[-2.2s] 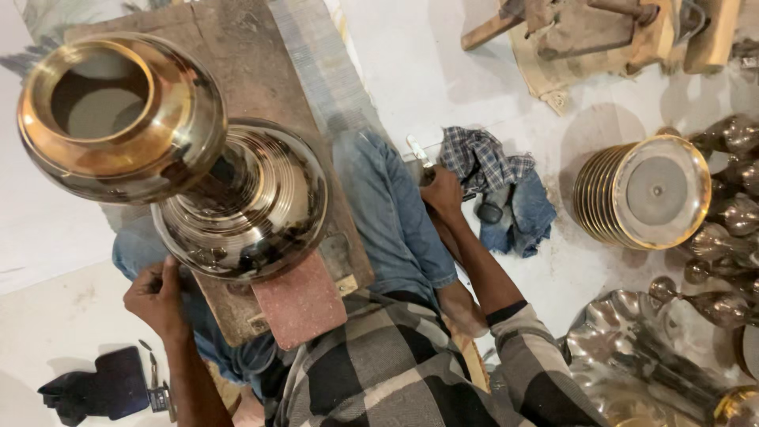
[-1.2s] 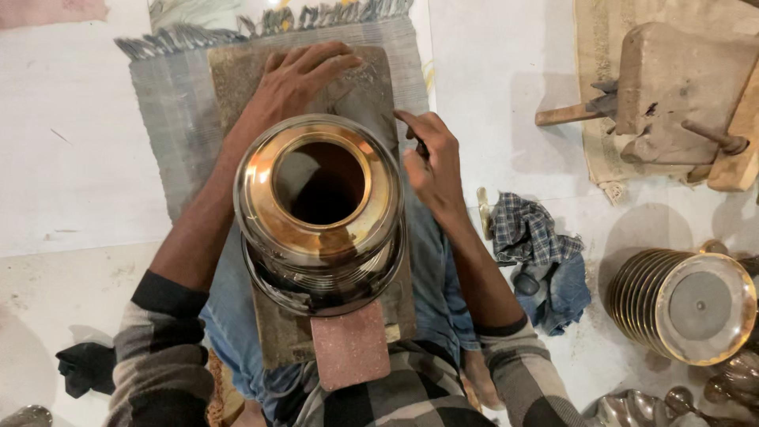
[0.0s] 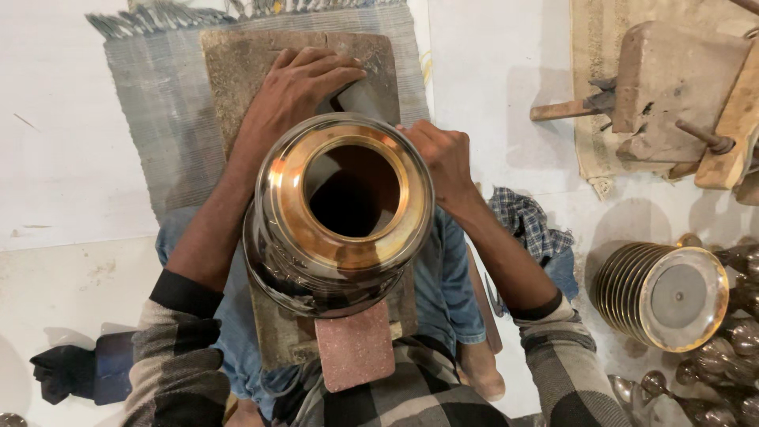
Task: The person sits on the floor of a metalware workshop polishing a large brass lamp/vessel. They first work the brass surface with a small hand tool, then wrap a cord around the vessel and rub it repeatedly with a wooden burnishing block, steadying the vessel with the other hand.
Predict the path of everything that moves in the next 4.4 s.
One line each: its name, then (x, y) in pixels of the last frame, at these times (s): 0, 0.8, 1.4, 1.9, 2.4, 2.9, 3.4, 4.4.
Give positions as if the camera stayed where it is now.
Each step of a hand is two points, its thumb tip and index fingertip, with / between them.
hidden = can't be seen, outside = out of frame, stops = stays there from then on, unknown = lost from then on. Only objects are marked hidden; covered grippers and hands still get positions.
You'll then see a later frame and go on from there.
small grey sharpening stone: (362, 98) (356, 97) (347, 93) (341, 95) (334, 96) (328, 97) (328, 97) (338, 95)
left hand: (395, 132)/(398, 46) (395, 125)/(399, 52) (394, 104)/(394, 52) (397, 116)/(392, 55) (396, 112)/(392, 56) (392, 130)/(387, 60) (391, 127)/(392, 60) (396, 115)/(393, 58)
right hand: (363, 113)/(375, 117) (345, 117)/(361, 108) (350, 122)/(359, 103) (342, 117)/(350, 99) (354, 120)/(382, 122) (348, 114)/(359, 112) (350, 129)/(361, 111) (336, 109)/(374, 109)

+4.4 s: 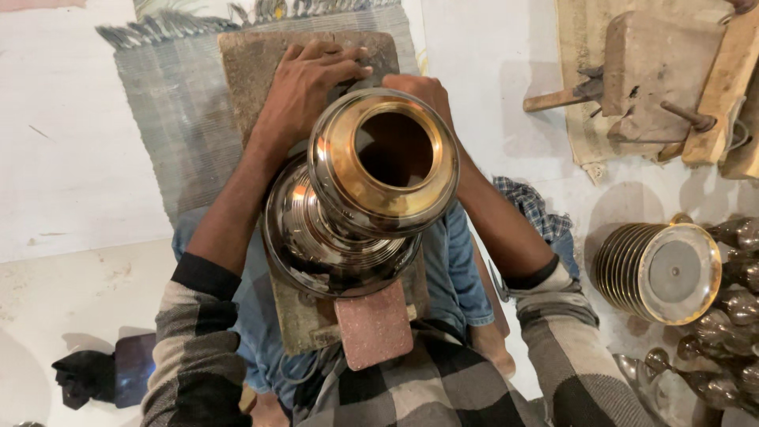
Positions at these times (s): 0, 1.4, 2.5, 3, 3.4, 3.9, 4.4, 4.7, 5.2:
small grey sharpening stone: (351, 87) (360, 78) (363, 80) (363, 78) (361, 76) (344, 84) (455, 245) hidden hidden
small metal chisel: hidden hidden hidden hidden hidden hidden hidden (383, 335) (248, 292)
left hand: (406, 103)/(401, 50) (407, 113)/(412, 23) (400, 111)/(404, 27) (404, 113)/(402, 27) (403, 117)/(402, 31) (412, 74)/outside (234, 171)/(242, 167) (376, 349)/(383, 322) (263, 281)/(270, 268)
right hand: (350, 100)/(384, 99) (335, 98)/(369, 102) (342, 103)/(373, 105) (345, 93)/(376, 96) (337, 85)/(369, 90) (267, 38)/(307, 58) (463, 221)/(451, 221) (387, 357)/(394, 359) (432, 280)/(426, 257)

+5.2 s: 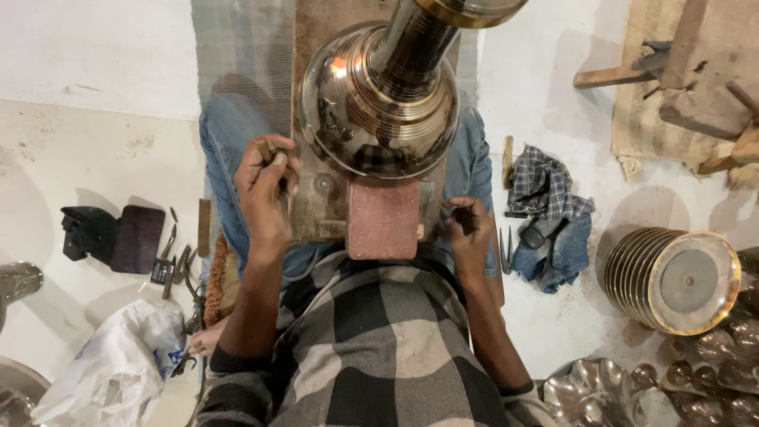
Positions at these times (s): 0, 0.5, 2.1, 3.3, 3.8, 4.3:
large brass vase: (397, 74) (397, 74) (397, 74) (406, 76) (402, 105) (402, 105)
grey cord: hidden hidden (402, 88) (452, 74) (399, 124) (387, 117)
wooden mallet stick: (497, 267) (497, 267) hidden hidden hidden (496, 245)
left hand: (283, 147)/(293, 136) (318, 265)/(306, 244) outside (380, 95)/outside (357, 63)/outside (360, 184)/(359, 165)
right hand: (446, 208)/(445, 185) (350, 242)/(357, 241) outside/(534, 40) outside/(420, 27) (447, 42)/(440, 3) (483, 197)/(501, 195)

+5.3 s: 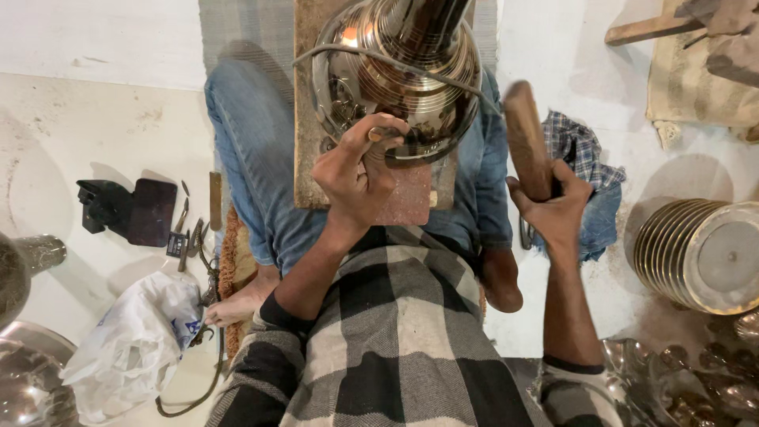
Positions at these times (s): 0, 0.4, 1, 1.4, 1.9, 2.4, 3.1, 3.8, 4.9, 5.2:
small metal chisel: (377, 135) (363, 173) (407, 151) (439, 135) (468, 151) (472, 162) (455, 145) (442, 143) (445, 153) (429, 135)
wooden mallet stick: (530, 154) (443, 125) (487, 129) (554, 147) (517, 187) (485, 202) (582, 183) (563, 180) (563, 196) (514, 155)
left hand: (384, 129)/(384, 112) (371, 147)/(375, 135) (383, 154)/(393, 139) (425, 154)/(431, 127) (430, 146)/(467, 141) (433, 136)/(477, 145) (427, 172)/(453, 134) (415, 150)/(430, 124) (417, 151)/(449, 140) (412, 156)/(434, 127)
right hand: (508, 173)/(526, 156) (524, 150)/(529, 118) (535, 167)/(553, 141) (540, 197)/(558, 177) (505, 226)/(512, 214) (460, 230)/(474, 222) (517, 205)/(531, 197) (542, 205)/(562, 193) (518, 190)/(535, 189) (524, 175)/(539, 163)

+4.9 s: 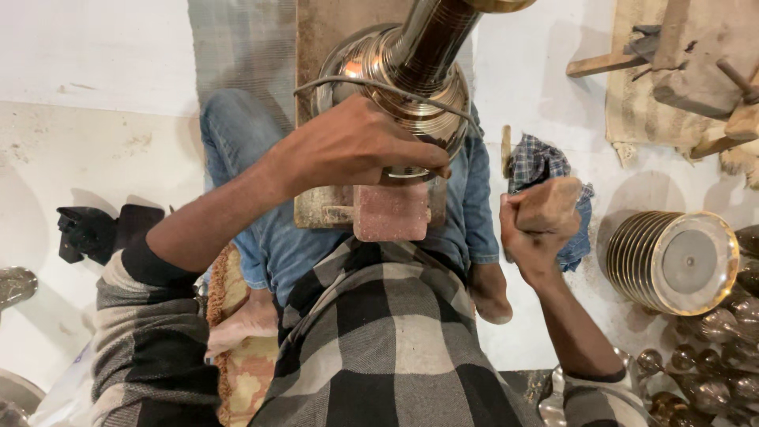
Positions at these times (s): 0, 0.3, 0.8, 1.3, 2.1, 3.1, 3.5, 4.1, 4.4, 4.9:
small metal chisel: (441, 172) (425, 156) (395, 145) (368, 135) hidden (369, 131) (369, 135) (411, 144) (431, 148) (463, 155)
wooden mallet stick: (546, 210) (501, 173) (530, 130) (503, 115) (466, 123) (482, 122) (450, 83) (481, 131) (506, 150) (498, 194)
left hand: (415, 171)/(446, 160) (409, 176)/(430, 148) (365, 152)/(392, 127) (365, 141)/(362, 123) (366, 146)/(376, 140) (373, 139)/(374, 128) (375, 139)/(373, 125) (379, 153)/(396, 141) (417, 166)/(427, 129) (421, 160)/(458, 141)
right hand: (504, 205)/(520, 204) (510, 191)/(524, 179) (546, 185)/(560, 157) (559, 161)/(565, 128) (516, 146)/(528, 121) (531, 171)/(536, 138) (514, 141)/(530, 119) (534, 164)/(551, 139) (533, 191)/(543, 169) (467, 233)/(474, 231)

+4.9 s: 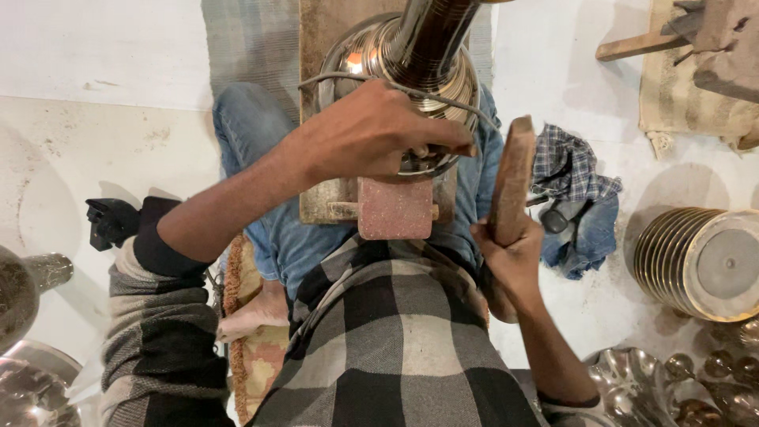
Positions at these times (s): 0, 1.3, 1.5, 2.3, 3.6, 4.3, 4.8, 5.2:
small metal chisel: (470, 151) hidden hidden (475, 162) (443, 158) hidden hidden hidden
wooden mallet stick: (511, 190) (518, 146) (535, 145) (483, 205) (508, 189) (509, 168) (515, 154) (498, 175)
left hand: (426, 156)/(464, 137) (388, 146)/(417, 121) (379, 152)/(402, 122) (412, 156)/(469, 145) (428, 168)/(451, 151) (387, 177)/(386, 169) (372, 161)/(374, 146) (397, 180)/(399, 159)
right hand: (477, 230)/(485, 229) (557, 179)/(571, 148) (565, 178)/(580, 154) (453, 236)/(460, 234) (517, 210)/(535, 207) (554, 193)/(574, 168) (548, 188)/(558, 154) (545, 175)/(572, 167)

